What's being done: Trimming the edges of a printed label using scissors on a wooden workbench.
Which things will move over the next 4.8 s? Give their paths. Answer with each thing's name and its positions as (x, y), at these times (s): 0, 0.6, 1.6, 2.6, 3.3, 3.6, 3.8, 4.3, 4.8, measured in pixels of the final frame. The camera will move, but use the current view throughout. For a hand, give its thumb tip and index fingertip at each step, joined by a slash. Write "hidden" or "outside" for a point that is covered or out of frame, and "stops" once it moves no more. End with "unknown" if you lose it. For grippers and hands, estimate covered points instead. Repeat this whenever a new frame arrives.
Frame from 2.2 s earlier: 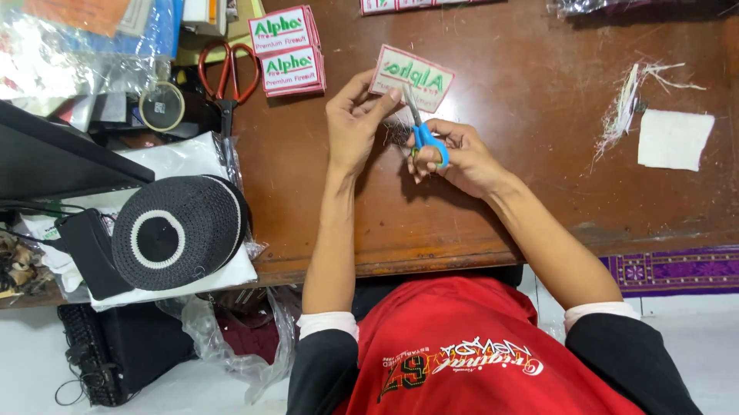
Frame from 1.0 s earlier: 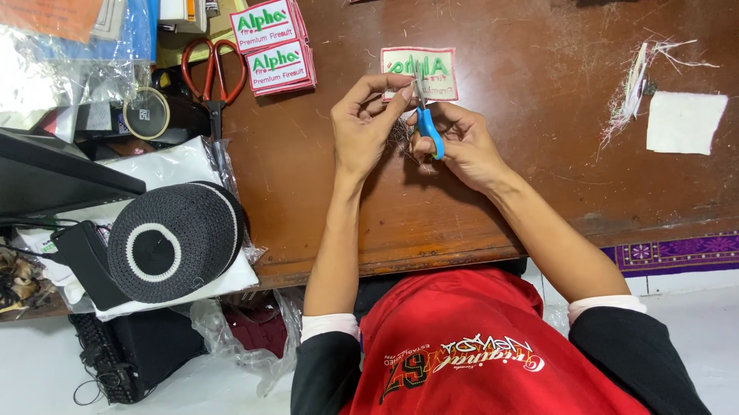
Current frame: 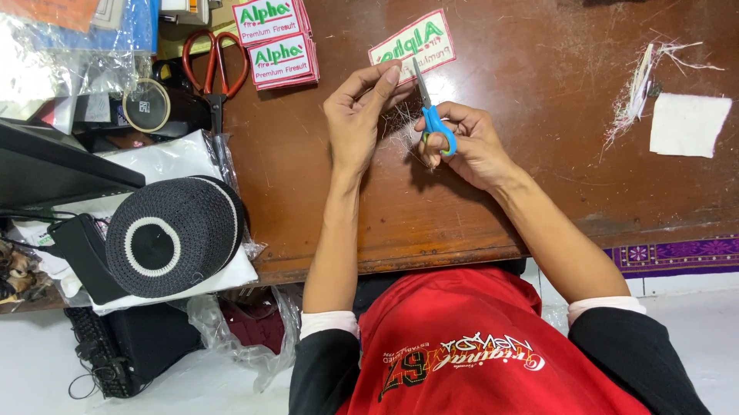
white embroidered Alpha label with red border: (412, 47) (412, 36) (408, 35) (399, 36) (459, 72) (463, 68) (454, 79) (426, 113) (433, 109)
blue-handled scissors: (430, 111) (422, 118) (420, 119) (416, 129) (515, 53) (520, 51) (508, 57) (469, 76) (470, 80)
left hand: (395, 78)/(397, 64) (385, 74)/(398, 70) (380, 72)/(394, 67) (373, 72)/(386, 66) (429, 109)/(435, 107) (429, 129)/(419, 103) (437, 131)/(407, 61) (429, 106)/(418, 60) (436, 101)/(430, 85)
right hand: (426, 141)/(420, 128) (428, 142)/(411, 140) (428, 141)/(411, 144) (420, 156)/(411, 154) (477, 79)/(501, 64) (482, 76)/(506, 60) (472, 83)/(496, 68) (442, 109)/(460, 89) (445, 106)/(467, 84)

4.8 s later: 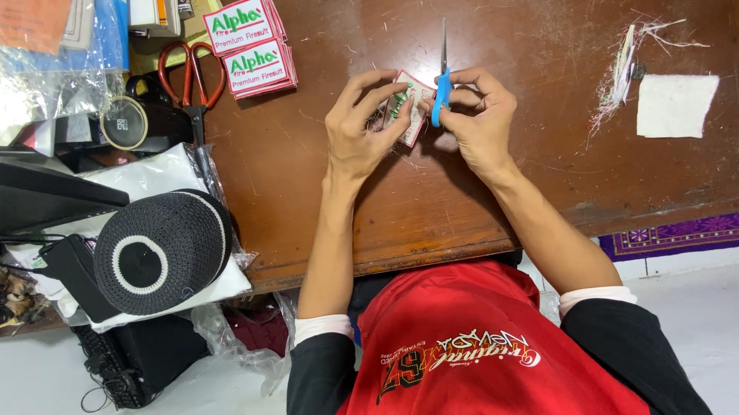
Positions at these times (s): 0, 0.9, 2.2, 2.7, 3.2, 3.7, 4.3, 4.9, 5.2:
white embroidered Alpha label with red border: (409, 110) (415, 104) (429, 114) (432, 102) (439, 96) (420, 114) (413, 103) (400, 79) (399, 77)
blue-handled scissors: (445, 77) (453, 70) (438, 80) (456, 65) (467, 58) (446, 72) (477, 53) (409, 121) (409, 118)
left hand: (410, 101)/(403, 85) (404, 101)/(403, 81) (413, 106)/(410, 100) (394, 91)/(395, 87) (390, 106)/(388, 101) (401, 107)/(397, 77) (392, 102)/(379, 69) (379, 90)/(363, 61) (378, 88)/(362, 61)
right hand: (422, 105)/(442, 81) (427, 97)/(449, 77) (424, 108)/(440, 84) (432, 93)/(453, 74) (438, 86)/(464, 67) (424, 106)/(443, 83) (444, 80)/(463, 67) (408, 149)/(398, 144) (414, 144)/(397, 143)

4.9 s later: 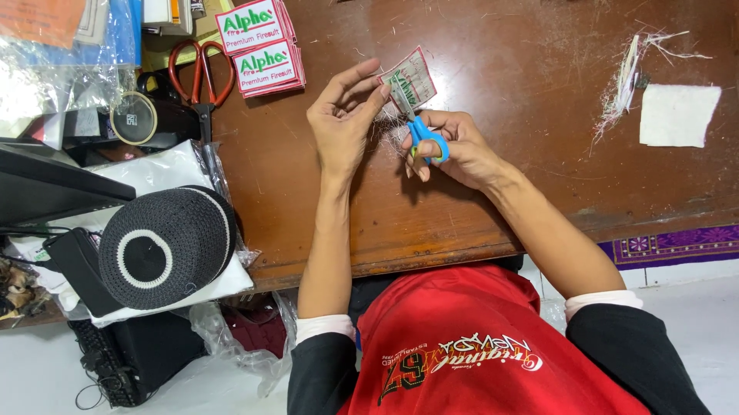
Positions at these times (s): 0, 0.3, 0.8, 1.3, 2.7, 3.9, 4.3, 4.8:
white embroidered Alpha label with red border: (409, 82) (408, 80) (415, 79) (406, 76) (435, 115) (443, 119) (434, 111) (422, 85)
blue-handled scissors: (417, 123) (417, 120) (417, 117) (413, 121) (461, 71) (456, 86) (468, 73) (421, 124)
left hand: (388, 92)/(373, 64) (387, 91)/(372, 63) (390, 89)/(370, 63) (384, 89)/(373, 68) (417, 108)/(415, 89) (417, 115)/(415, 108) (408, 113)/(405, 104) (389, 91)/(383, 86)
right hand: (416, 151)/(405, 146) (422, 145)/(404, 145) (424, 139)/(400, 141) (422, 141)/(401, 146) (437, 104)/(456, 86) (433, 109)/(458, 85) (442, 101)/(468, 73) (415, 151)/(417, 146)

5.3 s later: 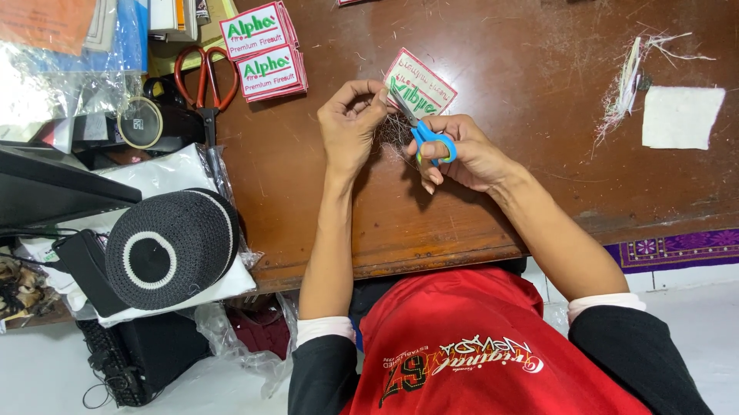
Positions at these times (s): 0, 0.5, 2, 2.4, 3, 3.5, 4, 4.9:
white embroidered Alpha label with red border: (420, 86) (416, 85) (445, 112) (434, 99) (424, 82) (426, 84) (420, 81) (435, 94)
blue-handled scissors: (420, 126) (434, 126) (468, 86) (492, 68) (421, 127) (423, 123) (425, 128) (487, 69)
left hand: (390, 92)/(384, 87) (384, 90)/(380, 86) (419, 111)/(417, 101) (405, 104)/(402, 98) (386, 89)/(384, 86) (393, 93)/(389, 88) (383, 90)/(382, 84) (392, 121)/(386, 93)
right hand: (419, 151)/(414, 151) (427, 159)/(428, 141) (440, 108)/(471, 88) (465, 93)/(491, 76) (414, 155)/(416, 150) (419, 146)/(415, 147) (417, 163)/(417, 147) (450, 99)/(484, 81)

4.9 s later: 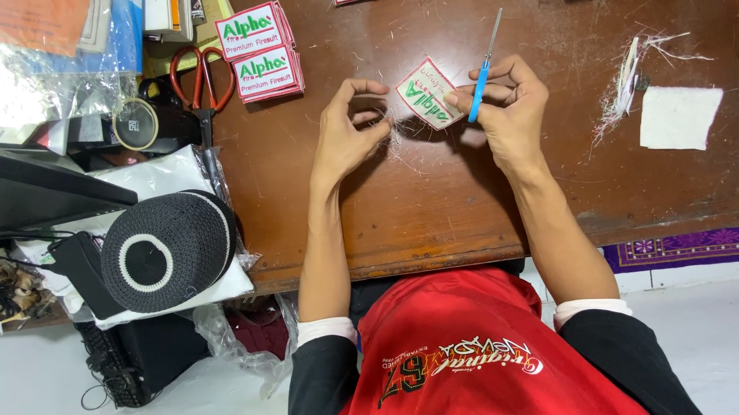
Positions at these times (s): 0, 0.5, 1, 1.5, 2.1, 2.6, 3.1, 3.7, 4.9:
white embroidered Alpha label with red border: (432, 95) (435, 123) (441, 126) (441, 127) (442, 122) (430, 108) (424, 101) (422, 98) (427, 112)
blue-handled scissors: (484, 69) (475, 76) (460, 89) (457, 90) (466, 83) (514, 65) (425, 141) (420, 129) (471, 81)
left hand: (389, 122)/(382, 94) (419, 125)/(411, 93) (427, 116)/(421, 101) (422, 111)/(418, 105) (418, 108)/(416, 111) (395, 99)/(395, 96) (383, 90)/(385, 89) (383, 91)/(386, 88) (396, 102)/(400, 101)
right hand: (447, 100)/(480, 82) (439, 106)/(469, 92) (432, 115)/(460, 96) (433, 112)/(457, 95) (439, 105)/(467, 91) (480, 91)/(497, 82) (422, 174)/(424, 165) (414, 157)/(421, 151) (435, 109)/(464, 97)

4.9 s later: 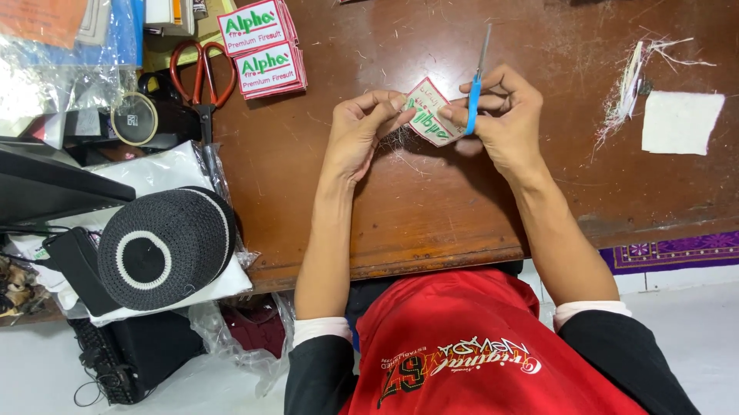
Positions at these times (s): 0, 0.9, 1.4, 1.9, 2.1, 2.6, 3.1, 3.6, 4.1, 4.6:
white embroidered Alpha label with red border: (432, 112) (401, 109) (396, 114) (394, 109) (394, 106) (402, 99) (397, 111) (409, 116) (409, 111) (399, 94)
blue-handled scissors: (477, 82) (463, 94) (434, 131) (432, 122) (430, 119) (423, 123) (479, 81) (467, 86) (468, 86) (427, 129)
left hand: (401, 102)/(404, 101) (397, 107)/(391, 81) (395, 106)/(393, 80) (394, 104)/(389, 77) (396, 102)/(384, 66) (400, 99)/(388, 65) (399, 102)/(392, 72) (415, 108)/(414, 82) (405, 105)/(400, 80) (395, 96)/(386, 73)
right hand: (440, 109)/(469, 98) (442, 129)/(459, 113) (429, 163)/(431, 152) (439, 145)/(420, 148) (438, 140)/(417, 145) (413, 150)/(411, 140) (441, 104)/(473, 92) (433, 115)/(461, 98) (436, 114)/(466, 97) (421, 159)/(418, 152)

